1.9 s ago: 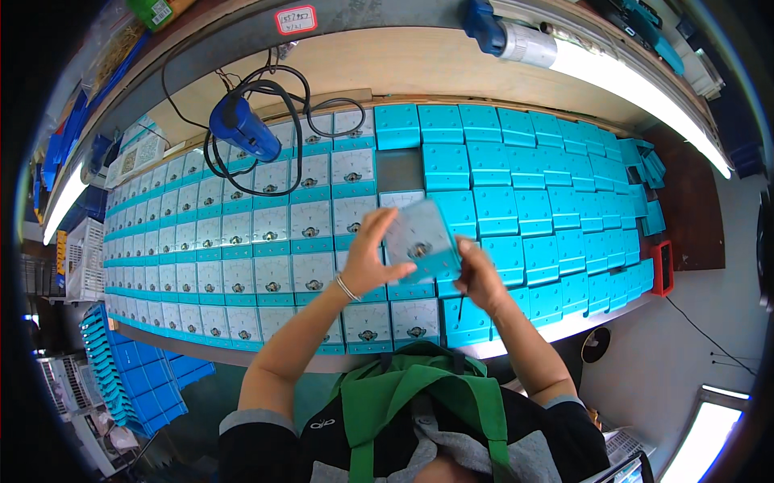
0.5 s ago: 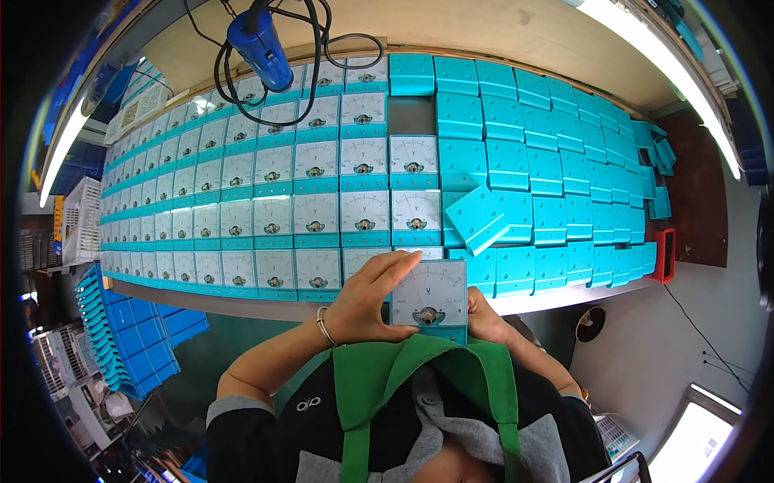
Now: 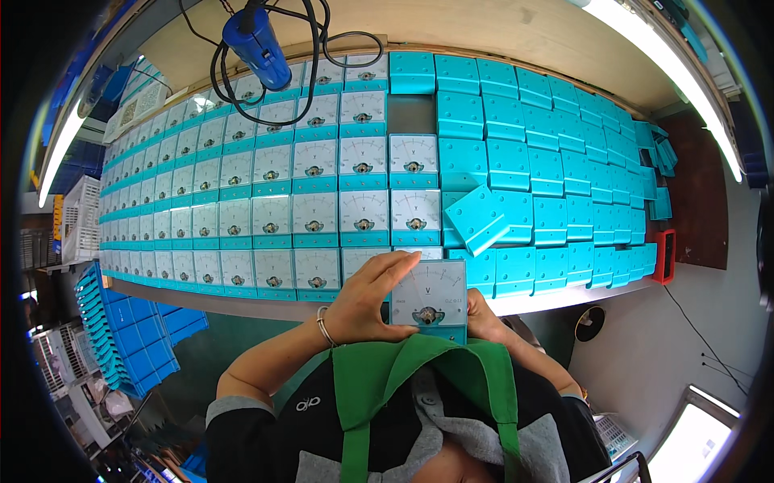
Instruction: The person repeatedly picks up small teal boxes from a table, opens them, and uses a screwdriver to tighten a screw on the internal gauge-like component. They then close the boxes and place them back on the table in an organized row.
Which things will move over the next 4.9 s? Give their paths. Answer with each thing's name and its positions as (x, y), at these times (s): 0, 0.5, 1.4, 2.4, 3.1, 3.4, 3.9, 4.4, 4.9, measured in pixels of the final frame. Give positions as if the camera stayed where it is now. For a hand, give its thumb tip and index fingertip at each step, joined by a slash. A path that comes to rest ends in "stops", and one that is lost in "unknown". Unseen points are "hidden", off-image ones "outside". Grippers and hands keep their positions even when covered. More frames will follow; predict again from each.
red-handled screwdriver: hidden hidden (483, 253) (459, 302) (459, 304) (432, 260) (463, 228) (487, 232) (456, 235)
white-faced gauge on teal base: (429, 301) (428, 299) (383, 265) (400, 252) (398, 254) (400, 238) hidden hidden hidden
teal box cover: (479, 220) (479, 220) (477, 215) (438, 242) (432, 246) (413, 234) (425, 223) (409, 110) (413, 111)
right hand: (436, 322)/(427, 314) (434, 323)/(428, 314) (462, 261)/(467, 238) (448, 271)/(435, 232) (444, 280)/(432, 231) (407, 286)/(424, 222) (437, 225)/(436, 211) (470, 222)/(471, 205) (449, 235)/(444, 225)

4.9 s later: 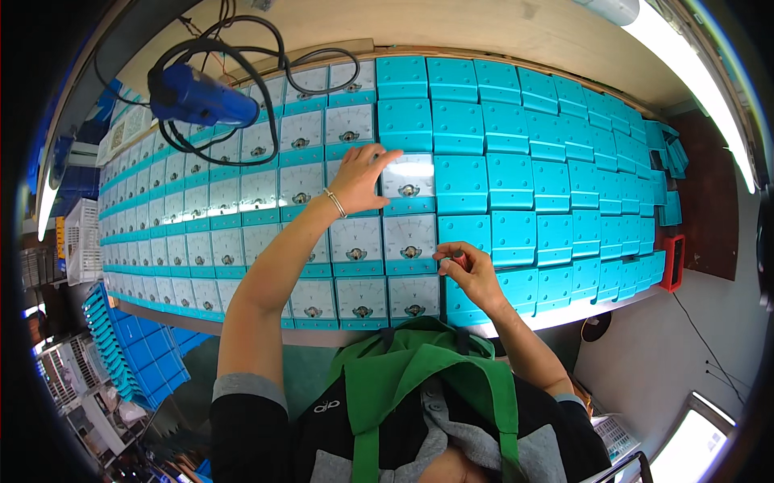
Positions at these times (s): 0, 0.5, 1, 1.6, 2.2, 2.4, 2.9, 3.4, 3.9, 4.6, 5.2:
red-handled screwdriver: (452, 262) (444, 261) (445, 258) (456, 305) (444, 320) (442, 317) (432, 322) (432, 327) (424, 324) (437, 315) (494, 316)
left hand: (385, 201)/(397, 154) (439, 193)/(442, 169) (391, 260)/(395, 219) (453, 243)/(457, 211) (394, 315)/(401, 276) (392, 312)/(400, 274) (391, 310)/(396, 271) (393, 309)/(397, 270) (393, 310)/(398, 270) (393, 310)/(397, 270) (448, 307)/(457, 279)
right hand: (445, 263)/(440, 250) (438, 265)/(436, 245) (441, 252)/(442, 247) (450, 308)/(454, 296) (444, 320)/(448, 312) (440, 317)/(445, 307) (424, 326)/(428, 318) (418, 328)/(430, 323) (422, 328)/(420, 321) (428, 314)/(437, 308) (498, 322)/(509, 312)

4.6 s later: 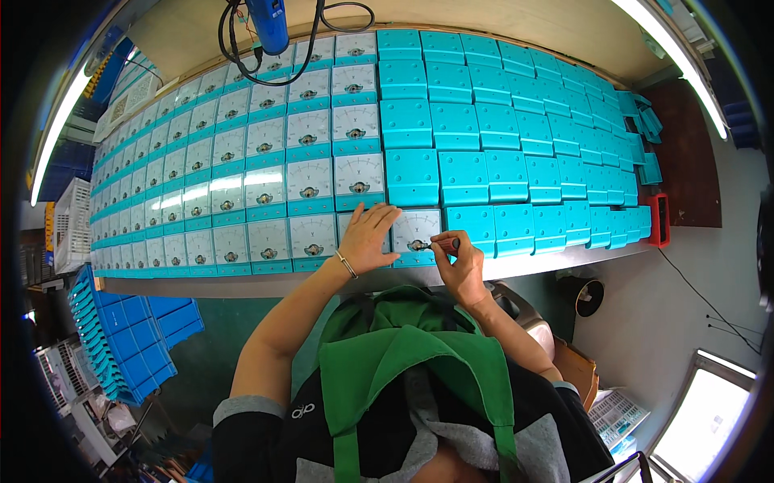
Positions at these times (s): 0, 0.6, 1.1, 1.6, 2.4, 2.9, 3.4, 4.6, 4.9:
red-handled screwdriver: (441, 245) (501, 224) (393, 252) (386, 249) (386, 192) (379, 185) (371, 196) (436, 140) (388, 134)
left hand: (394, 256)/(397, 211) (449, 247)/(456, 216) (351, 264)/(355, 221) (351, 263)/(356, 218) (368, 243)/(374, 214) (346, 205)/(346, 162) (348, 204)/(344, 157) (392, 204)/(406, 170) (371, 184)/(378, 161)
right hand: (432, 246)/(440, 237) (505, 229)/(514, 219) (391, 256)/(394, 242) (380, 253)/(382, 242) (385, 196)/(388, 184) (370, 189)/(379, 177) (368, 199)/(360, 191) (431, 142)/(437, 132) (385, 137)/(389, 127)

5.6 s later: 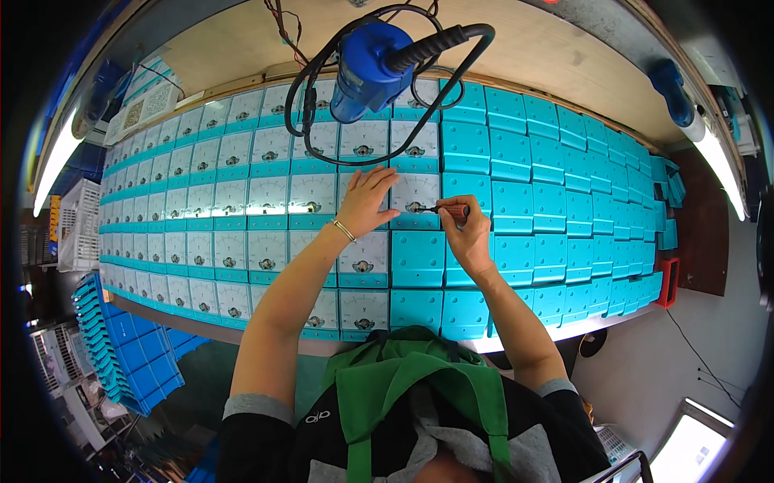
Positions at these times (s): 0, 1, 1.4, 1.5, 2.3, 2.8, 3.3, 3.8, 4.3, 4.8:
red-handled screwdriver: (445, 210) (425, 209) (441, 205) (442, 204) (497, 195) (441, 151) (444, 142) (436, 148) hidden hidden
right hand: (440, 211)/(447, 203) (419, 214)/(423, 205) (429, 205)/(437, 198) (429, 205)/(438, 198) (494, 195)/(501, 187) (436, 155)/(442, 144) (433, 143)/(443, 134) (418, 147)/(434, 142) (428, 146)/(435, 137) (429, 144)/(440, 140)

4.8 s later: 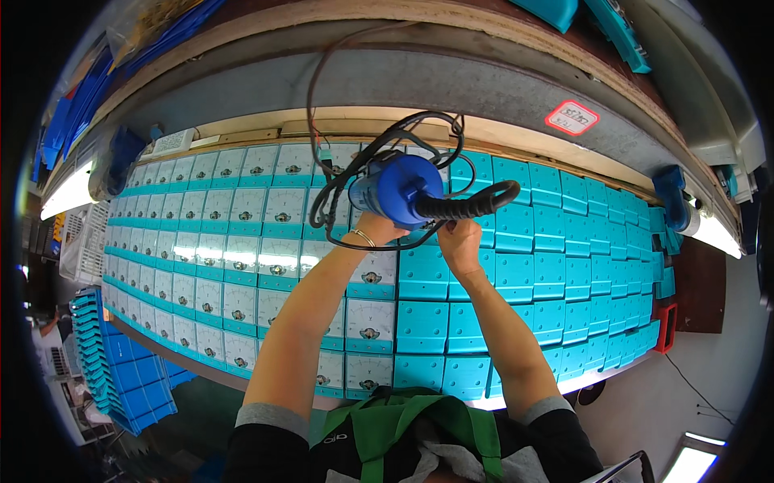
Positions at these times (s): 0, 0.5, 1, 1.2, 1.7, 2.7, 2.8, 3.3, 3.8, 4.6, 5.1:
red-handled screwdriver: hidden hidden (498, 217) (507, 228) (482, 231) (485, 244) (478, 245) (491, 286) (490, 283) (459, 313) (459, 315)
teal box cover: hidden hidden hidden (468, 226) (427, 237) (433, 245) (426, 243) (425, 219) stops
white-faced gauge on teal base: hidden hidden hidden hidden hidden hidden hidden (417, 173) (417, 175) (424, 296) (424, 296)
left hand: (403, 234)/(406, 199) (404, 232)/(405, 203) (454, 212)/(462, 181) (465, 223)/(467, 198) (447, 253)/(440, 221) (445, 269)/(443, 237) (437, 266)/(436, 236) (396, 184)/(398, 153) (406, 181)/(413, 147) (405, 316)/(416, 264) (406, 314)/(416, 263)
right hand: (437, 217)/(447, 213) (442, 213)/(451, 206) (507, 212)/(508, 206) (510, 220)/(512, 215) (485, 226)/(488, 219) (489, 237)/(493, 229) (490, 241)/(494, 233) (496, 282)/(497, 276) (494, 281)/(497, 274) (454, 316)/(465, 303) (453, 316)/(465, 305)

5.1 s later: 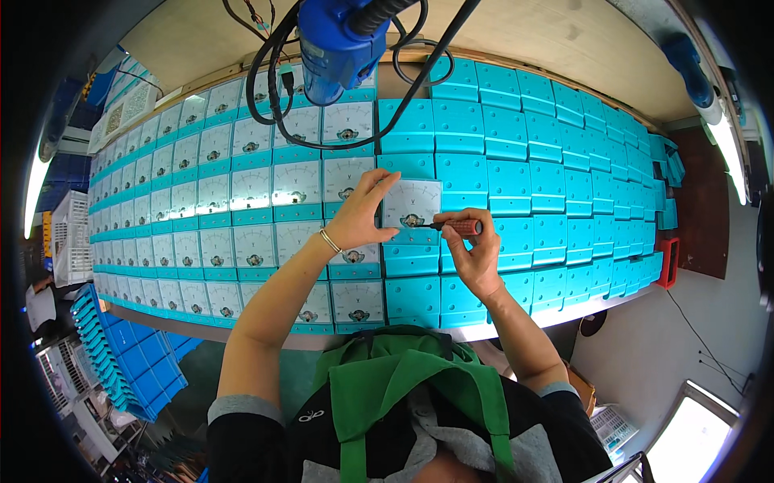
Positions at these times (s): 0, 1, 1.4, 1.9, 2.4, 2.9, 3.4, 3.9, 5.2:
red-handled screwdriver: (451, 227) (430, 230) (421, 222) (424, 235) (439, 220) (439, 218) (439, 215) (485, 224) (456, 312)
white-faced gauge on teal base: (411, 210) (413, 209) (415, 209) (412, 208) (414, 208) (412, 209) (412, 207) (409, 214) (412, 285)
left hand: (394, 232)/(399, 175) (395, 231)/(400, 173) (396, 229)/(401, 174) (394, 232)/(399, 175) (396, 231)/(401, 175) (394, 229)/(401, 173) (402, 230)/(409, 172) (404, 239)/(404, 175) (407, 309)/(406, 234)
right hand: (445, 229)/(457, 215) (412, 231)/(433, 226) (411, 229)/(415, 218) (405, 232)/(423, 226) (427, 225)/(429, 212) (427, 224)/(430, 213) (424, 220)/(430, 211) (473, 223)/(475, 216) (455, 309)/(457, 302)

